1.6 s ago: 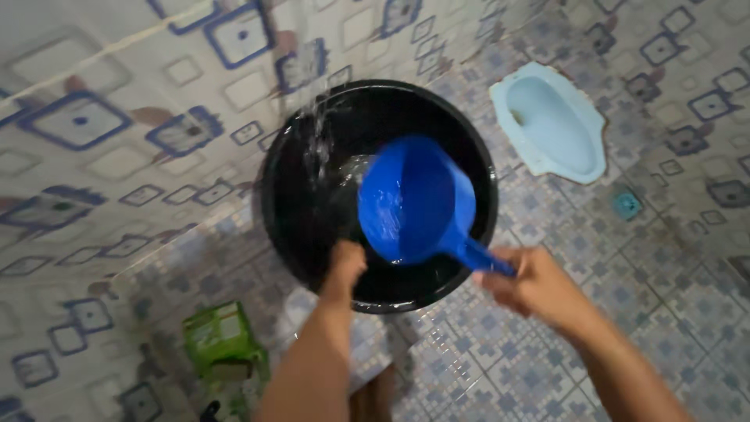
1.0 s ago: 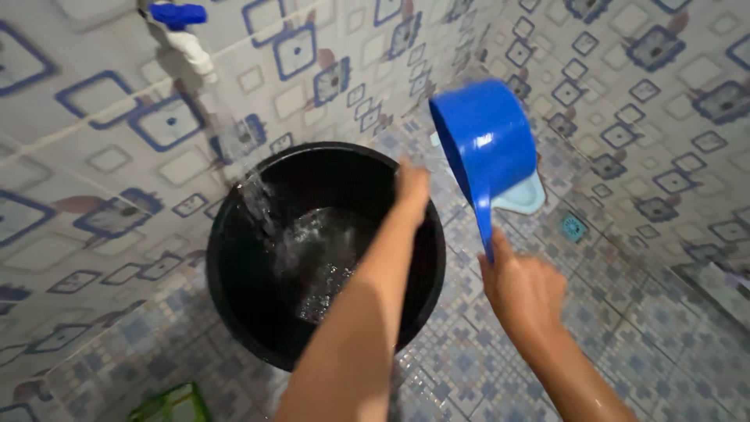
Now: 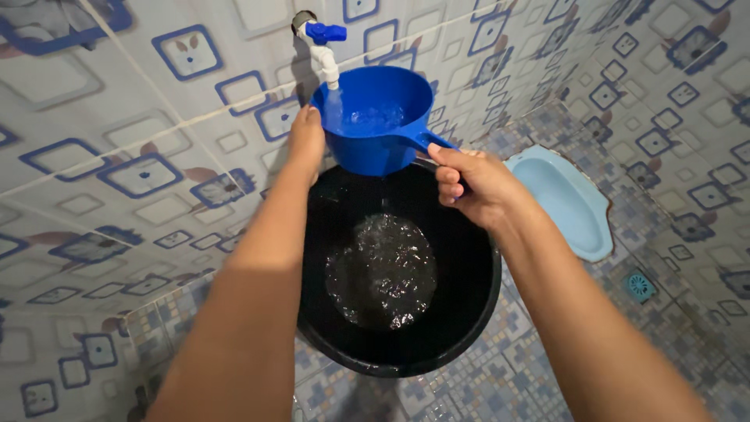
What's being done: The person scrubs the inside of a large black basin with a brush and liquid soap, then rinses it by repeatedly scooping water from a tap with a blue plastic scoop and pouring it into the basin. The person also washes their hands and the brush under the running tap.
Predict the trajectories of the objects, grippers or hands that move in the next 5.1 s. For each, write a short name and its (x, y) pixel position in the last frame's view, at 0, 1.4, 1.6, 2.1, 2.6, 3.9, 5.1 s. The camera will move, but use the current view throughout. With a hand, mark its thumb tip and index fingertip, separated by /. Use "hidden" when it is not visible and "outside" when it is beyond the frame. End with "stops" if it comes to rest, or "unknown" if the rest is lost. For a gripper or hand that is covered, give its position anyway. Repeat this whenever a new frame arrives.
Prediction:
blue plastic scoop: (375, 120) (390, 181) (351, 167) (351, 141) (366, 208) (338, 238) (329, 241)
left hand: (312, 108)/(313, 106) (340, 242)/(339, 256) (325, 228)/(324, 235) (316, 200)/(322, 201) (363, 262)/(368, 264) (338, 303)/(340, 296) (332, 313)/(329, 302)
right hand: (434, 149)/(444, 159) (412, 215)/(423, 227) (413, 175)/(407, 186) (411, 164)/(417, 178) (414, 269)/(410, 262) (376, 328)/(360, 315) (386, 292)/(385, 276)

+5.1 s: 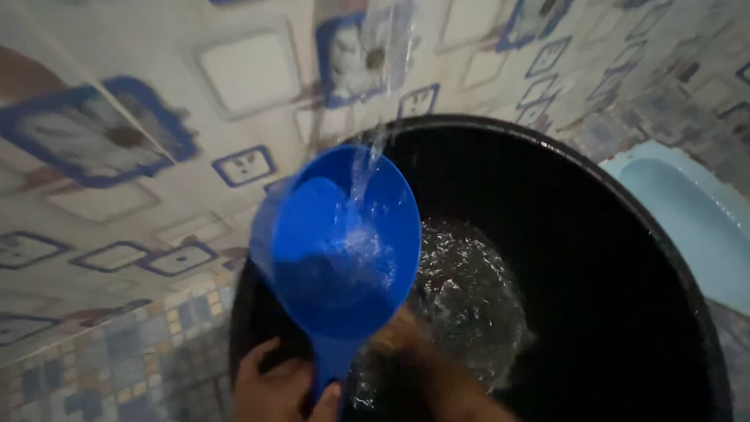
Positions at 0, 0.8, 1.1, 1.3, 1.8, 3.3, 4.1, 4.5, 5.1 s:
blue plastic scoop: (340, 244) (360, 232) (370, 305) (371, 310) outside (234, 185) outside outside outside
large black basin: (478, 299) (478, 299) (478, 299) (498, 330) outside (555, 349) (522, 338) stops
left hand: (333, 392)/(329, 365) (359, 343)/(360, 346) (375, 364)/(391, 385) (369, 345)/(387, 379) (590, 61)/(607, 100) (225, 313)/(248, 365) (262, 242)/(250, 246) (415, 147)/(450, 189) (314, 170)/(322, 160)
right hand: (422, 344)/(422, 315) outside outside outside (674, 295)/(617, 253) outside outside (417, 118)/(349, 214) (658, 75)/(643, 108)

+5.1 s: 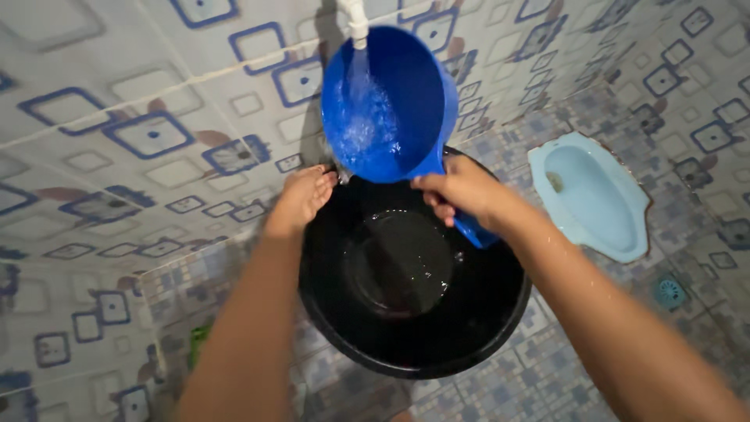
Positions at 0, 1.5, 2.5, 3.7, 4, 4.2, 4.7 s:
blue plastic scoop: (389, 105) (378, 105) (497, 89) (382, 91) (375, 98) (364, 113) (377, 122)
left hand: (319, 175)/(323, 167) (270, 159)/(263, 145) (426, 153)/(436, 146) (279, 181)/(275, 178) (306, 178)/(314, 183) (322, 167)/(331, 174) (310, 150)/(329, 155)
right hand: (419, 185)/(421, 190) (395, 145)/(385, 166) (518, 205)/(531, 180) (399, 150)/(397, 160) (401, 156)/(397, 169) (387, 176)/(393, 186) (400, 182)/(403, 193)

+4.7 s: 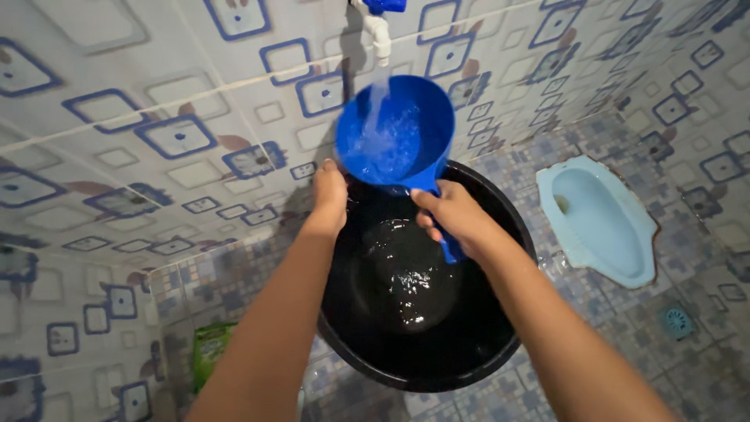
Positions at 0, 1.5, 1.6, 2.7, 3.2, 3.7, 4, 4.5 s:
blue plastic scoop: (395, 135) (381, 135) (375, 134) (404, 120) (403, 113) (422, 291) (515, 244) (405, 81)
left hand: (327, 160)/(344, 166) (323, 116)/(338, 134) (335, 116)/(335, 129) (367, 118)/(352, 116) (348, 181)/(354, 177) (373, 318)/(372, 319) (395, 288)/(389, 284) (359, 53)/(324, 88)
right hand: (413, 192)/(416, 203) (418, 166)/(419, 175) (411, 176)/(415, 182) (421, 163)/(425, 169) (416, 200)/(414, 185) (461, 374)/(464, 335) (534, 311)/(537, 293) (432, 129)/(435, 144)

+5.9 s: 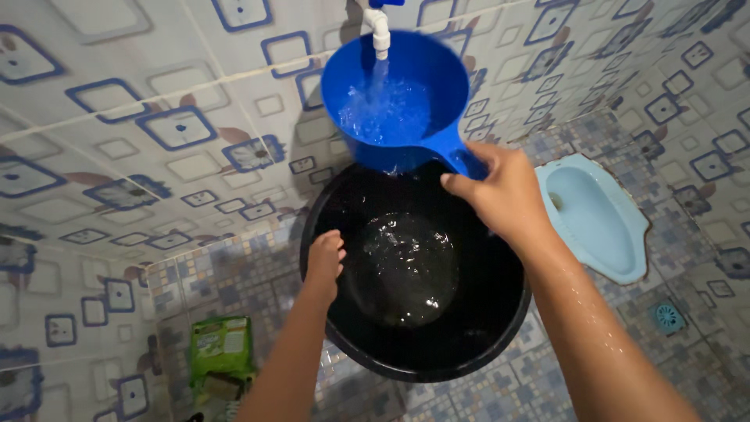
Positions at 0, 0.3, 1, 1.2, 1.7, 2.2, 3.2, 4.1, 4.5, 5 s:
blue plastic scoop: (396, 102) (371, 138) (368, 106) (377, 106) (361, 211) (357, 259) (352, 262) (350, 257) (326, 185) (340, 167)
large black basin: (415, 268) (415, 268) (415, 268) (415, 268) (415, 268) (415, 268) (415, 268) (415, 268) (439, 292) (453, 278)
left hand: (336, 234)/(338, 229) (332, 239)/(340, 233) (330, 220)/(340, 214) (335, 190)/(334, 195) (344, 247)/(337, 227) (329, 277)/(320, 244) (320, 277)/(315, 244) (325, 276)/(314, 255) (303, 224)/(286, 198) (318, 200)/(323, 183)
right hand: (449, 182)/(454, 154) (462, 197)/(445, 196) (426, 159)/(424, 155) (413, 167)/(422, 153) (389, 282)/(376, 270) (442, 282)/(453, 268) (415, 237)/(426, 224) (439, 378)/(436, 372) (438, 312)/(424, 292) (525, 226)/(512, 214)

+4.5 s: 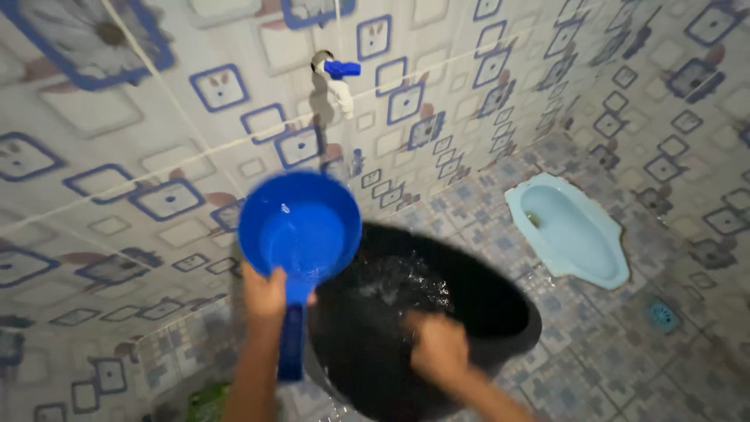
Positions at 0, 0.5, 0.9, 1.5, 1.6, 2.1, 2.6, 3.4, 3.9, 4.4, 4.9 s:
blue plastic scoop: (300, 230) (310, 210) (312, 206) (320, 155) (308, 159) (295, 176) (230, 190) (246, 253) (255, 243) (317, 226) (378, 180)
large black basin: (416, 322) (430, 310) (423, 311) (390, 306) (378, 302) (398, 295) (386, 291) (407, 300) (394, 302) stops
left hand: (280, 271)/(262, 246) (291, 244)/(296, 228) (291, 236)/(264, 217) (305, 176)/(269, 136) (299, 185)/(267, 134) (291, 226)/(266, 173) (208, 239)/(158, 205) (229, 304)/(191, 283) (242, 298)/(206, 272) (300, 252)/(264, 240) (346, 218)/(351, 228)
right hand: (428, 345)/(411, 325) (504, 247)/(490, 237) (486, 244)/(470, 238) (420, 234)/(412, 226) (426, 231)/(421, 224) (466, 222)/(470, 222) (395, 263)/(413, 243) outside/(378, 398) (358, 127)/(351, 125) (358, 183)/(344, 180) (404, 245)/(405, 242)

